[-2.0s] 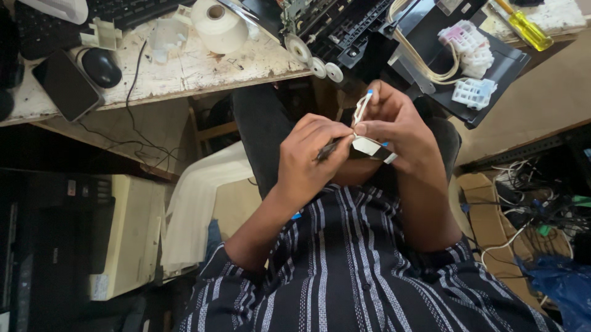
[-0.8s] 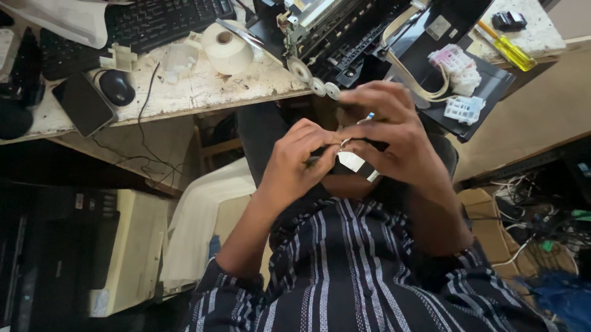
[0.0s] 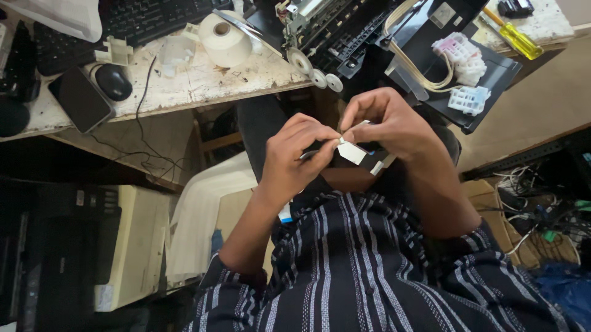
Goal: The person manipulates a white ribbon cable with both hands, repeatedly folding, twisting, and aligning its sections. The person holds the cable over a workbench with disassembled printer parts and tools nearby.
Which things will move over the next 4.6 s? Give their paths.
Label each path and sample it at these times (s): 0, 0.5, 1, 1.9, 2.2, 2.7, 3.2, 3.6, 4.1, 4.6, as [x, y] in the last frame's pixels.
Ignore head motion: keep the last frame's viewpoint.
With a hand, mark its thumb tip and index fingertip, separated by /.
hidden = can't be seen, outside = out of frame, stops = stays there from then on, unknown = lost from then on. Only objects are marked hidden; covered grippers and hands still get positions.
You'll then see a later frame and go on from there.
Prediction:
left hand: [335, 142]/[335, 135] [336, 143]/[334, 135] [333, 144]/[331, 137] [337, 151]/[334, 145] [341, 153]/[338, 147] [342, 153]/[339, 147] [348, 148]/[342, 137] [346, 140]/[341, 137] stops
right hand: [348, 137]/[346, 131] [346, 139]/[344, 132] [349, 138]/[345, 127] [364, 141]/[370, 131] [364, 137]/[380, 135] [360, 137]/[387, 124] [361, 140]/[389, 131] [359, 139]/[386, 135] [356, 141]/[374, 140] [354, 139]/[369, 141]

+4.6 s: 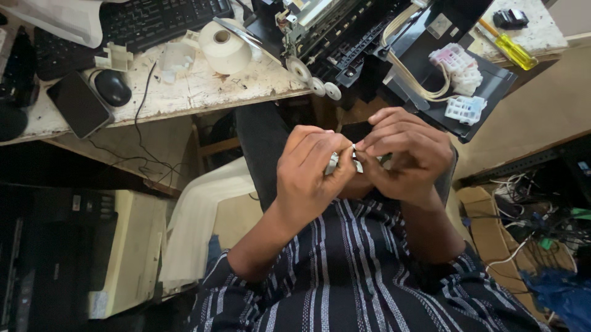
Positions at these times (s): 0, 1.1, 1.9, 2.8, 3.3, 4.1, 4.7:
white ribbon cable with blue ends: [357, 164] [348, 161] [353, 158] [363, 181] [362, 181] [353, 190] [350, 193]
left hand: [350, 150]/[346, 144] [339, 145]/[336, 138] [343, 150]/[340, 143] [354, 149]/[350, 144] [356, 149]/[353, 147] [351, 149]/[348, 148] [350, 153]/[350, 150]
right hand: [357, 146]/[371, 149] [356, 148]/[371, 130] [365, 138]/[380, 136] [360, 140]/[387, 136] [366, 142]/[395, 137] [361, 147]/[385, 171] [359, 148]/[382, 168]

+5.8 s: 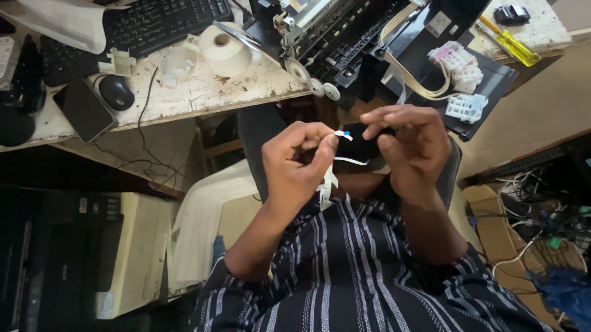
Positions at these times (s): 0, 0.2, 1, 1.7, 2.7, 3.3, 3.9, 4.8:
white ribbon cable with blue ends: [329, 177] [331, 176] [336, 181] [320, 162] [332, 146] [338, 138] [340, 138] [344, 142]
left hand: [332, 135]/[330, 135] [333, 136]/[331, 135] [338, 142]/[336, 136] [310, 119]/[305, 114] [336, 155]/[329, 133] [326, 140]/[329, 133] [328, 146]/[330, 132] [338, 150]/[335, 130]
right hand: [379, 136]/[391, 118] [360, 140]/[366, 113] [352, 141]/[358, 124] [320, 176]/[324, 138] [354, 135]/[354, 130] [356, 131]/[352, 130] [361, 135]/[357, 131] [362, 137]/[359, 133]

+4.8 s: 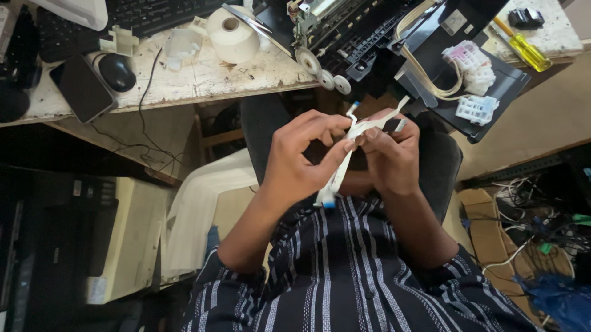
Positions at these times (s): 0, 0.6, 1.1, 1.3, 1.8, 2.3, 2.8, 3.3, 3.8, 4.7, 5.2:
white ribbon cable with blue ends: [355, 134] [355, 132] [352, 132] [350, 131] [348, 133] [349, 137] [348, 138] [349, 132] [362, 142] [365, 145] [371, 158]
left hand: [350, 142]/[348, 121] [352, 138]/[349, 124] [344, 132]/[346, 121] [339, 131]/[336, 129] [341, 132]/[331, 139] [344, 135]/[334, 144] [343, 138]/[333, 142] [344, 138]/[343, 131] [350, 144]/[352, 133] [356, 150]/[356, 136] [353, 158]/[360, 142]
right hand: [373, 130]/[369, 126] [367, 132]/[370, 124] [363, 130]/[367, 123] [362, 130]/[364, 124] [360, 130]/[360, 126] [363, 131]/[362, 127] [365, 132]/[361, 128] [363, 136]/[362, 128] [367, 143]/[371, 138] [373, 149]/[374, 141] [363, 160]/[373, 148]

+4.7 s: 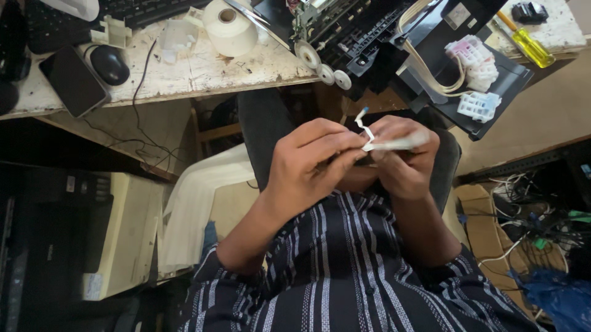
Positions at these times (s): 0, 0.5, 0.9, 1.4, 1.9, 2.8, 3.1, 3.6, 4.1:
white ribbon cable with blue ends: [368, 147] [374, 160] [374, 169] [374, 168] [376, 155] [378, 159] [378, 159] [378, 161] [377, 156]
left hand: [359, 151]/[360, 138] [356, 160]/[364, 144] [371, 175]/[365, 153] [363, 166]/[363, 156] [362, 156]/[363, 143] [362, 159]/[368, 148] [363, 157]/[368, 148] [367, 162]/[368, 150] [367, 162]/[368, 145]
right hand: [376, 150]/[376, 142] [366, 162]/[376, 149] [374, 171]/[382, 165] [383, 169]/[382, 166] [371, 155]/[379, 151] [371, 161]/[377, 151] [372, 162]/[377, 150] [374, 160]/[381, 156] [379, 157]/[383, 149]

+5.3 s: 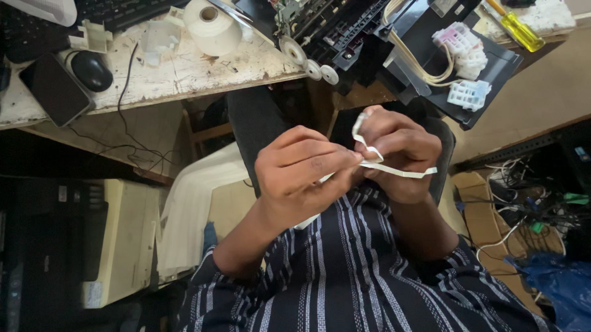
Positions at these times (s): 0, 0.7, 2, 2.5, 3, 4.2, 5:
white ribbon cable with blue ends: [368, 163] [370, 168] [358, 150] [358, 151] [359, 146] [354, 133] [359, 147]
left hand: [354, 162]/[356, 153] [359, 164]/[360, 159] [344, 150]/[347, 141] [341, 149]/[344, 141] [344, 150]/[347, 140] [344, 140]/[343, 128] [350, 150]/[348, 144]
right hand: [362, 173]/[368, 155] [363, 175]/[372, 163] [354, 152]/[359, 141] [356, 161]/[358, 143] [355, 151]/[361, 140] [357, 135]/[368, 126] [361, 149]/[364, 138]

